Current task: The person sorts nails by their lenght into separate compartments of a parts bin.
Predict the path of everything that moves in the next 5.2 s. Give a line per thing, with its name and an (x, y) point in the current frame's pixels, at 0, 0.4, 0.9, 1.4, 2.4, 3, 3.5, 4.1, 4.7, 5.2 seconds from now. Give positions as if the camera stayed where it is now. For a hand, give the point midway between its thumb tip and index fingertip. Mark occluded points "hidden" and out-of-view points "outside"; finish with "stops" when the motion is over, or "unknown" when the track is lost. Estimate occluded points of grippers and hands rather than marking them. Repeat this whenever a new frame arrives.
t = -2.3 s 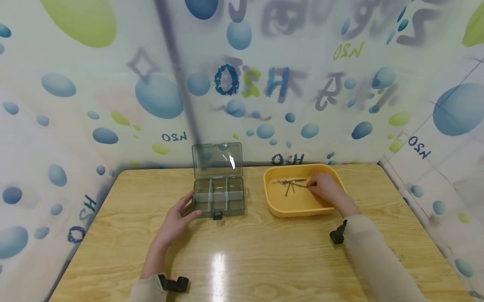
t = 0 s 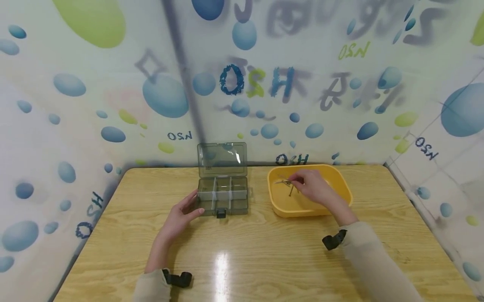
long steel nail: (283, 180) (267, 180) (251, 188) (240, 192) hidden hidden hidden hidden hidden hidden
right hand: (287, 183) (270, 185) (253, 191) (243, 195) (254, 191) (282, 183) (292, 179) (296, 182) stops

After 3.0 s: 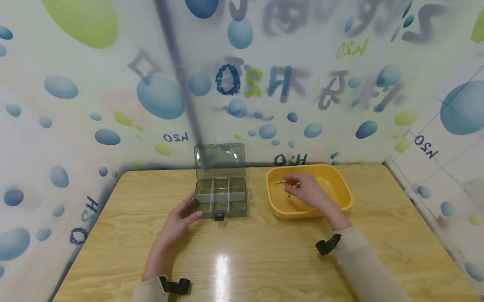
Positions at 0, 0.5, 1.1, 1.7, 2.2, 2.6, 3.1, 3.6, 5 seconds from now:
long steel nail: hidden hidden (297, 181) (294, 182) (294, 182) (294, 183) (293, 182) (286, 179) (241, 193)
right hand: (281, 184) (291, 179) (295, 183) (294, 185) (295, 186) (294, 186) (294, 186) (287, 183) (242, 197)

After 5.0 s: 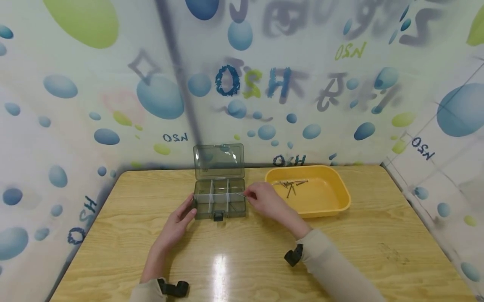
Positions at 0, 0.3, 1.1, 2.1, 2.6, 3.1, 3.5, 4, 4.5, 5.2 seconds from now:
long steel nail: (240, 193) (237, 193) (236, 207) stops
right hand: (241, 198) (239, 197) (241, 196) (286, 184) (291, 183) (299, 181) stops

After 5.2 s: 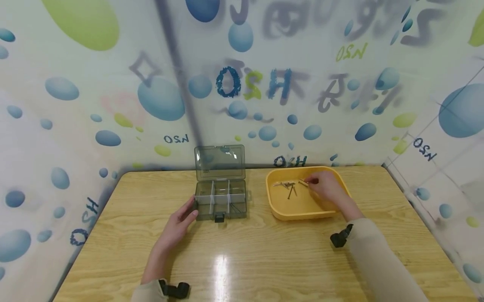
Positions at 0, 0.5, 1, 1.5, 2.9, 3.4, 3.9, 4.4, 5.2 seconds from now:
long steel nail: (303, 184) (293, 182) (278, 184) (270, 187) (238, 194) hidden hidden hidden hidden
right hand: (303, 184) (295, 185) (281, 188) (270, 191) (239, 197) (237, 196) (251, 189) (266, 185) (290, 186)

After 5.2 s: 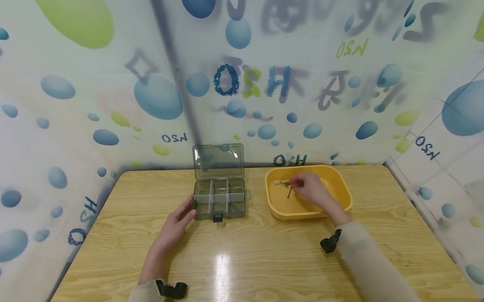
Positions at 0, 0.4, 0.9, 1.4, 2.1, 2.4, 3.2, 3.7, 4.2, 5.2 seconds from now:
right hand: (289, 185) (287, 186) (282, 183) (280, 185) (280, 189) (278, 188) (281, 190) (283, 189) (282, 187) (270, 188)

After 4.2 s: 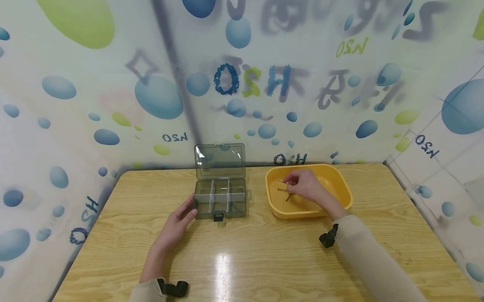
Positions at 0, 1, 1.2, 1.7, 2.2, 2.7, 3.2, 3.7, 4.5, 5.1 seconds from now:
silver nail: (281, 181) (270, 184) (266, 185) (254, 188) (244, 191) (239, 193) hidden hidden hidden hidden
right hand: (282, 186) (271, 187) (267, 188) (256, 191) (246, 193) (241, 196) (233, 200) (249, 196) (282, 191) (288, 196)

